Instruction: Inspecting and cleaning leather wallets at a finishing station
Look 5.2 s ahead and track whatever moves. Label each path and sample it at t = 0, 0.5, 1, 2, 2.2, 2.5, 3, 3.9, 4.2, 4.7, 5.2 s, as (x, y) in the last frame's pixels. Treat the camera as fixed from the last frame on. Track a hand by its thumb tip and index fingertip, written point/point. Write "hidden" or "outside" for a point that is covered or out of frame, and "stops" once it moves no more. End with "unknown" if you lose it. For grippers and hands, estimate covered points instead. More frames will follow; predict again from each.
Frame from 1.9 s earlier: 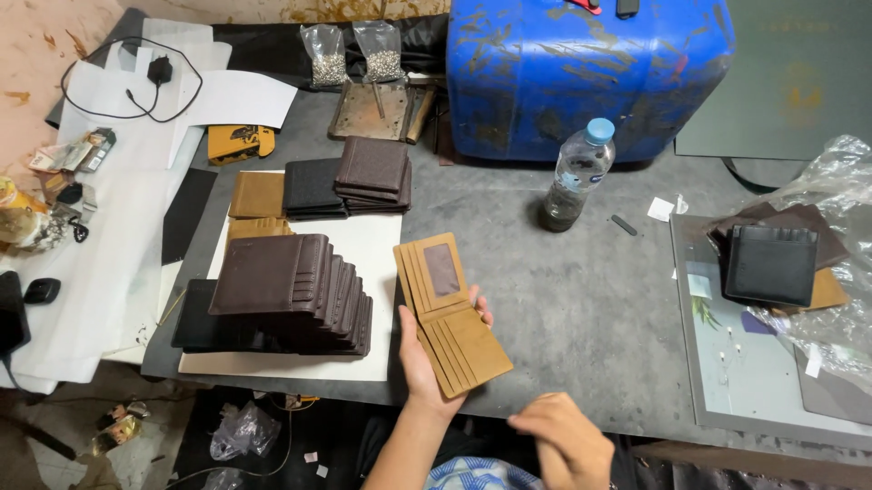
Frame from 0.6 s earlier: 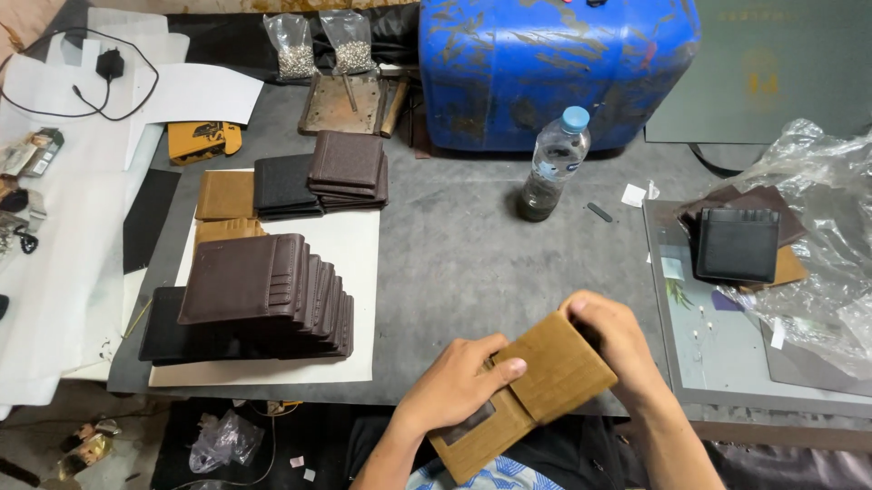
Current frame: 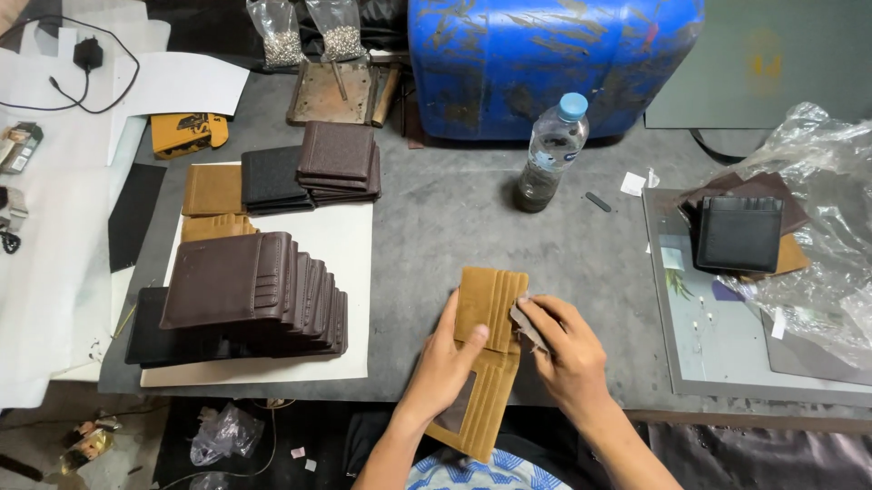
tan leather bifold wallet: (486, 355) (474, 361) (480, 353) (458, 329) (457, 329) (452, 332) (463, 364) (460, 340) (458, 325) (438, 325) (475, 350)
small grey cleaning cloth: (527, 323) (515, 336) (498, 364) (507, 415) (508, 427) (525, 333) (478, 349) (464, 363) (444, 399) (522, 432) (516, 412)
left hand: (485, 325)/(456, 288) (480, 354)/(459, 291) (479, 355)/(454, 285) (426, 301)/(435, 298) (426, 302)/(436, 296) (423, 303)/(438, 293) (446, 317)/(467, 313) (421, 294)/(476, 303) (416, 285)/(485, 293) (382, 294)/(441, 275) (398, 327)/(411, 302)
right hand: (544, 325)/(522, 301) (522, 369)/(506, 334) (519, 380)/(495, 358) (488, 418)/(472, 405) (492, 427)/(489, 412) (547, 357)/(540, 332) (497, 384)/(480, 367) (491, 405)/(473, 369) (470, 449)/(437, 429) (532, 410)/(514, 395) (518, 371)/(490, 351)

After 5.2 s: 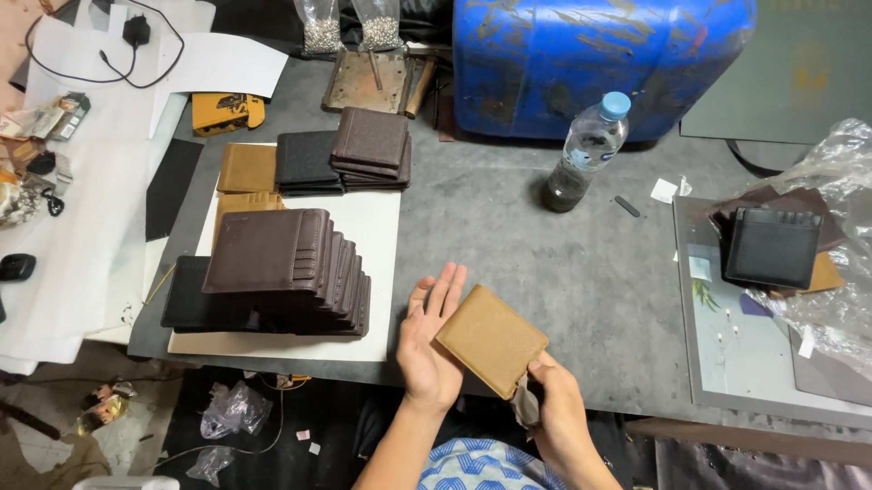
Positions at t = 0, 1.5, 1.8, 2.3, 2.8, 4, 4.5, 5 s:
tan leather bifold wallet: (490, 339) (496, 348) (499, 355) (467, 322) (481, 338) (479, 293) stops
small grey cleaning cloth: (526, 404) (472, 289) (491, 268) (495, 362) (527, 372) (542, 358) (493, 283) (487, 295)
left hand: (418, 308)/(432, 285) (441, 300)/(470, 313) (468, 301)/(489, 291) (424, 282)/(483, 276) (455, 282)/(501, 284) (470, 299)/(469, 256) (486, 312)/(467, 260) (482, 317)/(468, 261)
right hand: (532, 364)/(504, 343) (528, 313)/(487, 313) (522, 316)/(503, 286) (531, 369)/(507, 339) (499, 367)/(502, 331) (565, 370)/(531, 346) (506, 303)/(494, 279) (498, 337)/(489, 312)

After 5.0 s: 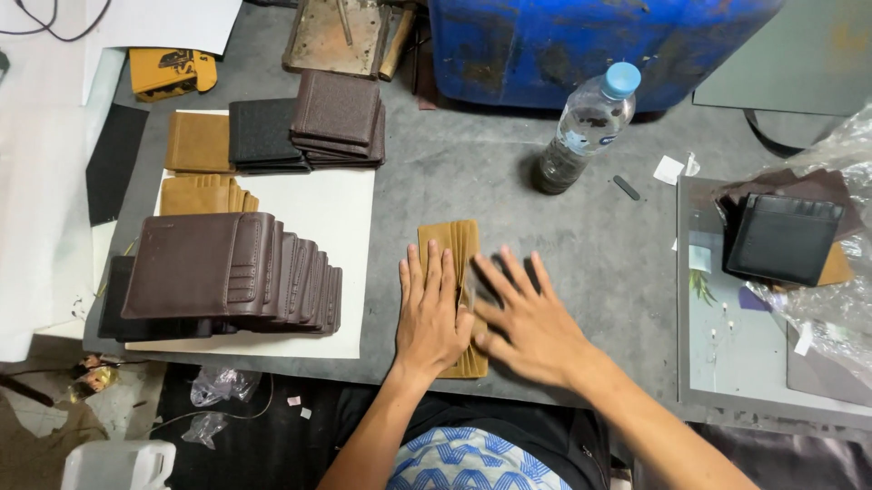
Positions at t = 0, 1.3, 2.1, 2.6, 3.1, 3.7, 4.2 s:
tan leather bifold wallet: (456, 289) (464, 294) (466, 296) (454, 270) (457, 281) (456, 304) (449, 306)
small grey cleaning cloth: (467, 293) hidden (501, 346) (461, 283) (463, 391) (473, 395) (523, 301)
left hand: (461, 315)/(448, 254) (477, 317)/(454, 254) (461, 290)/(446, 248) (447, 323)/(427, 247) (454, 277)/(406, 234) (439, 317)/(440, 324) (413, 290)/(400, 306)
right hand: (477, 340)/(469, 309) (493, 293)/(479, 291) (518, 354)/(508, 340) (436, 373)/(431, 308) (477, 408)/(474, 404) (490, 364)/(483, 354) (531, 305)/(543, 279)

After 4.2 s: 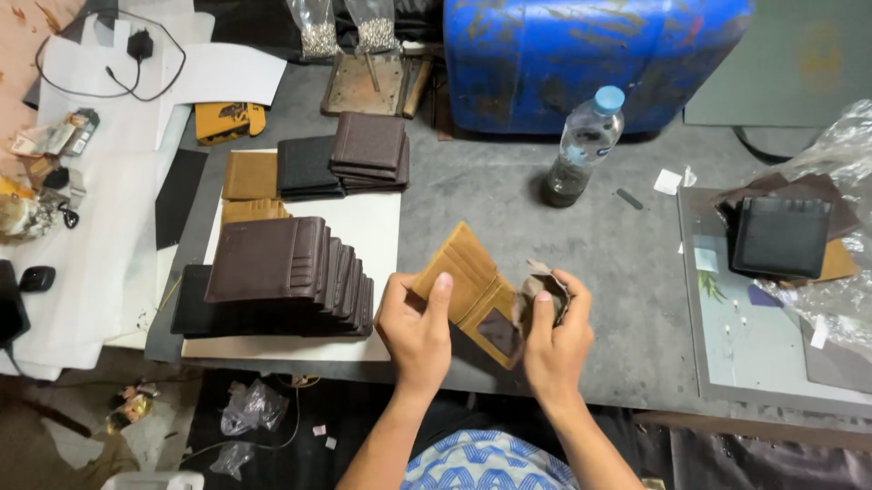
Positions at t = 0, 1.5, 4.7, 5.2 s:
tan leather bifold wallet: (474, 297) (487, 319) (230, 167) (230, 167)
small grey cleaning cloth: (541, 294) (547, 387) (473, 272) (601, 375)
left hand: (443, 278)/(431, 295) (474, 312)/(475, 336) unknown
right hand: (548, 296)/(558, 274) (569, 330)/(512, 336) (463, 273)/(455, 277) (627, 349)/(578, 365)

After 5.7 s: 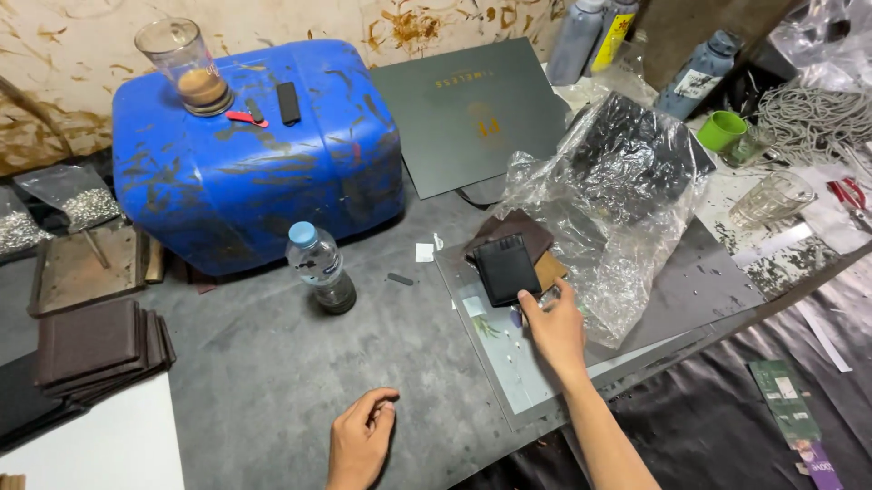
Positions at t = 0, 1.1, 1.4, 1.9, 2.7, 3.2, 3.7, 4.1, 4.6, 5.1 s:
small grey cleaning cloth: hidden (385, 457) outside (410, 405) outside (327, 451) (312, 465) (271, 485) (281, 442) (295, 430)
black leather wallet: (507, 269) outside outside outside (225, 484) stops
slim black card holder: hidden hidden hidden (379, 380) (328, 478) outside outside (297, 444) (296, 480) (303, 462)
left hand: (389, 408)/(399, 399) (279, 463)/(341, 424) (266, 486)/(335, 448) outside/(339, 476) outside/(319, 444) outside/(322, 467) (272, 476)/(314, 456) (225, 484)/(291, 420) outside/(289, 429) (240, 484)/(285, 420)
right hand: (524, 294)/(551, 283) (356, 461)/(347, 425) (328, 464)/(327, 466) (398, 363)/(397, 366) (353, 450)/(347, 445) (349, 474)/(322, 452) outside/(288, 486) outside outside/(290, 438) outside/(302, 442)

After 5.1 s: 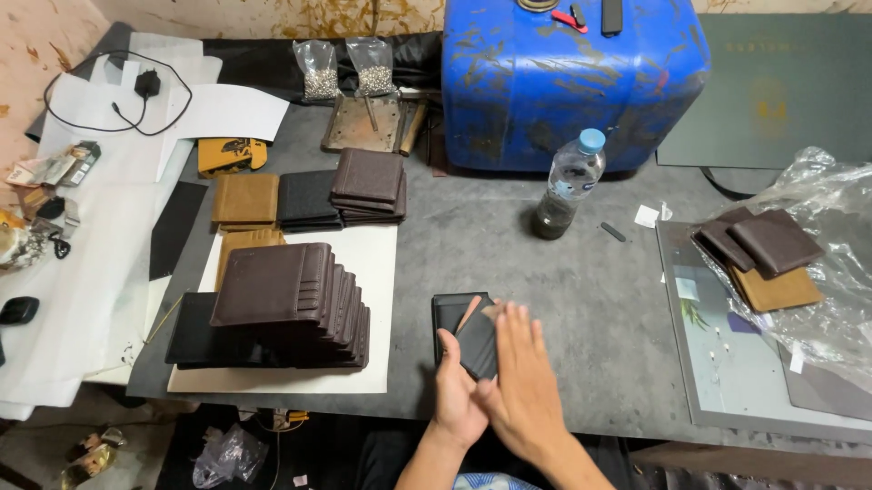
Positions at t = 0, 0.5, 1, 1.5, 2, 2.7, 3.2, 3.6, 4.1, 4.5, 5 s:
small grey cleaning cloth: (496, 309) (515, 331) (491, 337) (487, 317) (522, 347) (568, 352) (585, 382) (599, 405) (555, 419) (530, 356) (533, 377)
black leather wallet: (451, 312) (451, 312) (451, 312) (451, 312) (451, 312) (451, 312) (451, 312) (473, 322) (479, 321) (482, 320) (477, 342)
slim black card holder: (477, 342) (480, 343) (491, 334) (463, 352) (496, 335) (511, 348) (577, 322) (553, 339) stops
left hand: (439, 329)/(481, 300) (441, 331)/(468, 310) (436, 332)/(484, 302) (428, 333)/(471, 303) (450, 330)/(489, 301) (457, 333)/(495, 319) (446, 332)/(446, 318) (456, 325)/(428, 306) (463, 321)/(439, 299) (448, 314)/(442, 302) (430, 314)/(489, 306)
right hand: (473, 396)/(491, 323) (505, 338)/(509, 307) (457, 402)/(456, 338) (498, 353)/(492, 315) (477, 384)/(470, 337) (590, 335)/(562, 334) (576, 359)/(577, 346) (616, 390)/(594, 370) (561, 389)/(545, 368) (511, 347)/(508, 346) (514, 354)/(509, 354)

